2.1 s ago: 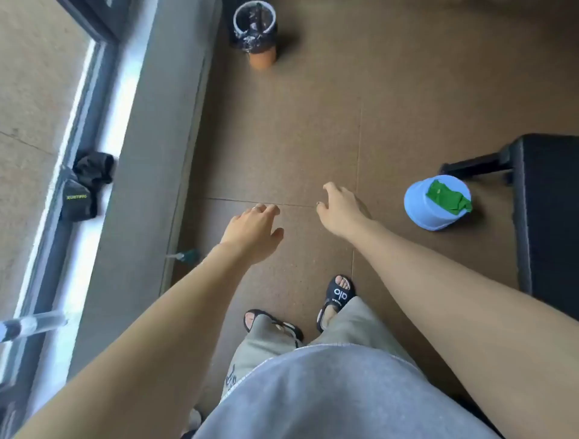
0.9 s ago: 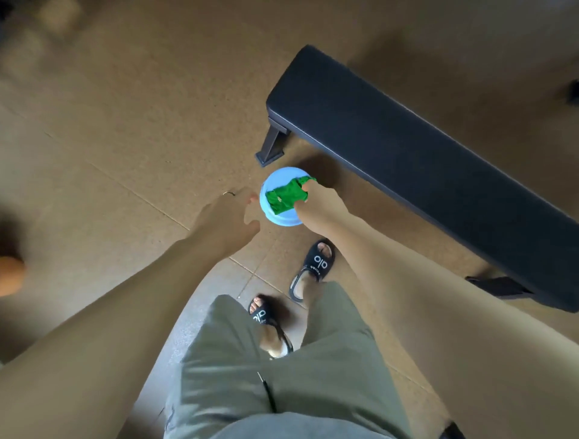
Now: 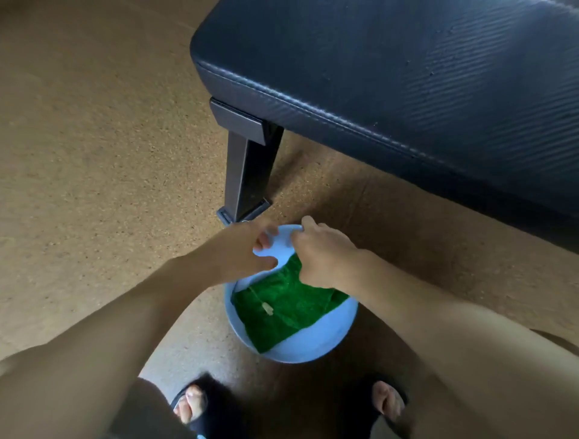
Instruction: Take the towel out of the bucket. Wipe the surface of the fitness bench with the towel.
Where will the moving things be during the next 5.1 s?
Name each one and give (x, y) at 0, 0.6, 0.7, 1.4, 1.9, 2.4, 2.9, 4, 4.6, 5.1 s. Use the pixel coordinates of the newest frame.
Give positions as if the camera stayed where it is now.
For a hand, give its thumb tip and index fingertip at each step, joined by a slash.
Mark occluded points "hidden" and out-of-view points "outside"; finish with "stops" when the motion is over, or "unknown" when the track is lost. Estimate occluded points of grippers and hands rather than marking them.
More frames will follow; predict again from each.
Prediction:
green towel: (289, 303) (292, 212) (296, 115) (292, 31) (277, 51) (314, 5) outside (234, 58) (236, 66) (274, 2)
left hand: (274, 262)/(276, 232) (179, 34)/(202, 55) outside outside (283, 68)/(289, 18) (333, 4)/outside outside (225, 3)/(220, 7) (222, 23)/(208, 20) outside
right hand: (305, 261)/(298, 245) (287, 195)/(291, 213) (291, 60)/(284, 96) (341, 10)/outside (363, 57)/(387, 28) (371, 58)/(391, 31) (371, 60)/(392, 33) (361, 42)/(382, 17) (357, 43)/(380, 16) (357, 45)/(380, 23)

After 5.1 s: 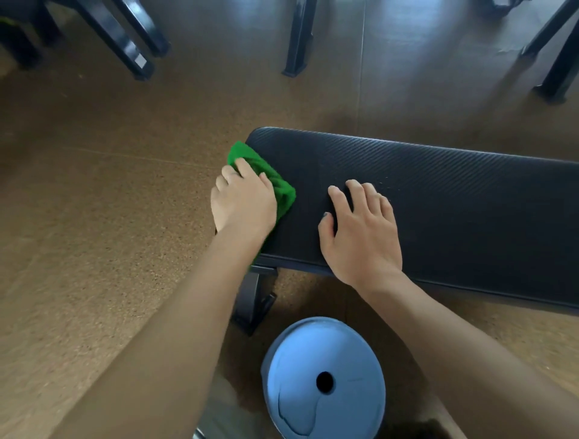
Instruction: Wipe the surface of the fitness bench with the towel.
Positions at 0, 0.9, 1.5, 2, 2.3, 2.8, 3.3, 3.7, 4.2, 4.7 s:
green towel: (261, 186) (320, 195) (335, 178) (335, 159) (348, 204) (367, 191) (368, 181) (359, 203) (367, 234) (387, 235)
left hand: (258, 176)/(236, 168) (329, 189)/(315, 167) (346, 172)/(328, 154) (344, 151)/(334, 129) (353, 195)/(345, 166) (378, 187)/(370, 158) (379, 175)/(366, 153) (371, 194)/(356, 171) (377, 232)/(359, 207) (399, 234)/(372, 213)
right hand: (330, 213)/(337, 188) (367, 161)/(370, 155) (375, 163)/(374, 158) (383, 158)/(376, 150) (378, 152)/(376, 139) (404, 141)/(393, 151) (403, 141)/(391, 148) (400, 143)/(392, 146) (401, 142)/(393, 144) (401, 139)/(397, 149)

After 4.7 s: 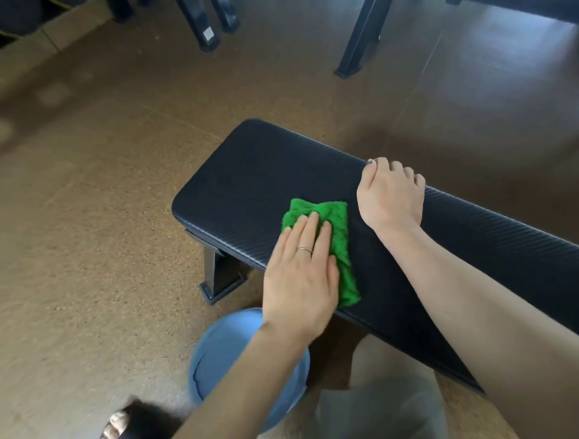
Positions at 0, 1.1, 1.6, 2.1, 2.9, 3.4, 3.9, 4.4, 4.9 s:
green towel: (319, 250) (315, 236) (358, 217) (365, 237) (400, 251) (408, 201) (410, 265) (431, 234) (468, 229)
left hand: (325, 252)/(318, 226) (321, 235)/(317, 213) (367, 218)/(369, 189) (380, 234)/(385, 207) (417, 245)/(405, 213) (423, 184)/(414, 174) (431, 258)/(427, 230) (446, 236)/(445, 209) (486, 209)/(473, 202)
right hand: (377, 164)/(379, 172) (379, 161)/(378, 168) (410, 265)/(425, 235) (408, 263)/(422, 233) (463, 238)/(462, 209) (463, 235)/(461, 208) (476, 238)/(468, 214) (501, 237)/(484, 223) (550, 240)/(535, 222)

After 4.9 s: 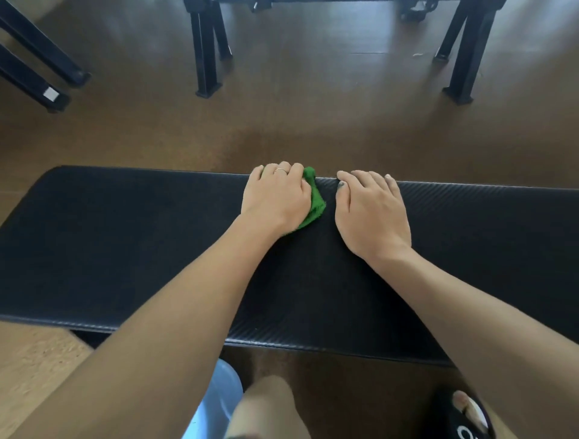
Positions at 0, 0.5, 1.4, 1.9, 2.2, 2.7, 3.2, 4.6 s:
green towel: (299, 199) (312, 206) (297, 303) (292, 303) (294, 307) (267, 315) (350, 326) (393, 249)
left hand: (298, 176)/(296, 173) (322, 194)/(323, 171) (303, 311)/(307, 273) (297, 306)/(297, 267) (299, 305)/(297, 279) (260, 315)/(266, 286) (347, 324)/(349, 295) (413, 228)/(403, 201)
right hand: (347, 184)/(344, 172) (352, 179)/(347, 177) (348, 245)/(356, 211) (364, 277)/(365, 241) (366, 269)/(365, 241) (398, 272)/(396, 239) (441, 274)/(428, 250) (472, 253)/(467, 216)

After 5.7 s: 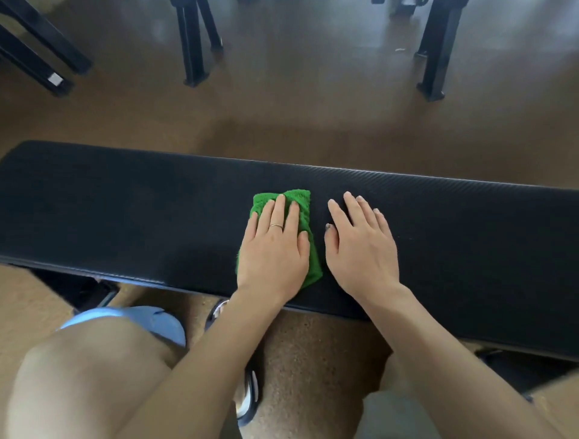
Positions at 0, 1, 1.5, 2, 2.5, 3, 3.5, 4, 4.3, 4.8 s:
green towel: (282, 238) (311, 194) (335, 193) (355, 196) (378, 198) (400, 237) (367, 282) (345, 293) (329, 277) (310, 287)
left hand: (302, 228)/(290, 199) (336, 193)/(326, 167) (360, 189)/(350, 165) (384, 189)/(378, 165) (408, 187)/(398, 168) (428, 233)/(426, 201) (378, 289)/(380, 258) (351, 310)/(352, 273) (347, 270)/(337, 244) (320, 298)/(317, 265)
right hand: (334, 225)/(337, 201) (384, 210)/(382, 187) (390, 208)/(393, 186) (400, 201)/(400, 185) (444, 193)/(442, 176) (447, 189)/(441, 177) (441, 202)/(444, 183) (427, 229)/(428, 207) (428, 225)/(429, 206) (436, 224)/(433, 207)

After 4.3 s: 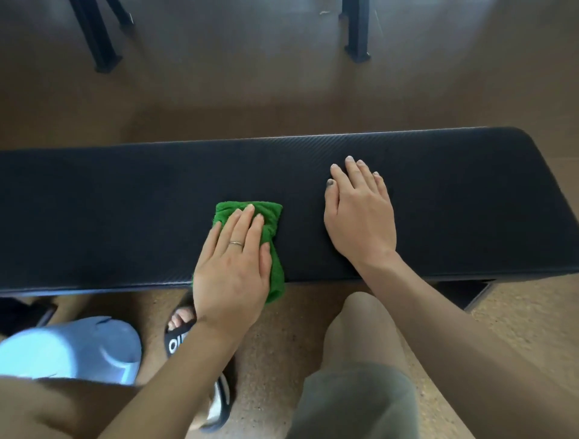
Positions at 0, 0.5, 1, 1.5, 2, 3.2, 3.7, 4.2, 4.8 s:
green towel: (249, 249) (231, 262) (290, 259) (308, 258) (393, 259) (437, 224) (428, 190) (371, 174) (430, 175)
left hand: (263, 239)/(254, 215) (241, 271)/(235, 240) (327, 273)/(315, 236) (313, 268)/(322, 242) (426, 249)/(417, 219) (479, 206)/(468, 174) (471, 171)/(468, 141) (400, 142)/(386, 117) (467, 150)/(461, 123)
right hand: (336, 182)/(340, 164) (342, 179)/(343, 163) (341, 178)/(344, 164) (344, 181)/(344, 170) (507, 174)/(512, 149) (516, 176)/(513, 153) (517, 171)/(513, 152) (511, 171)/(512, 150) (515, 174)/(511, 154)

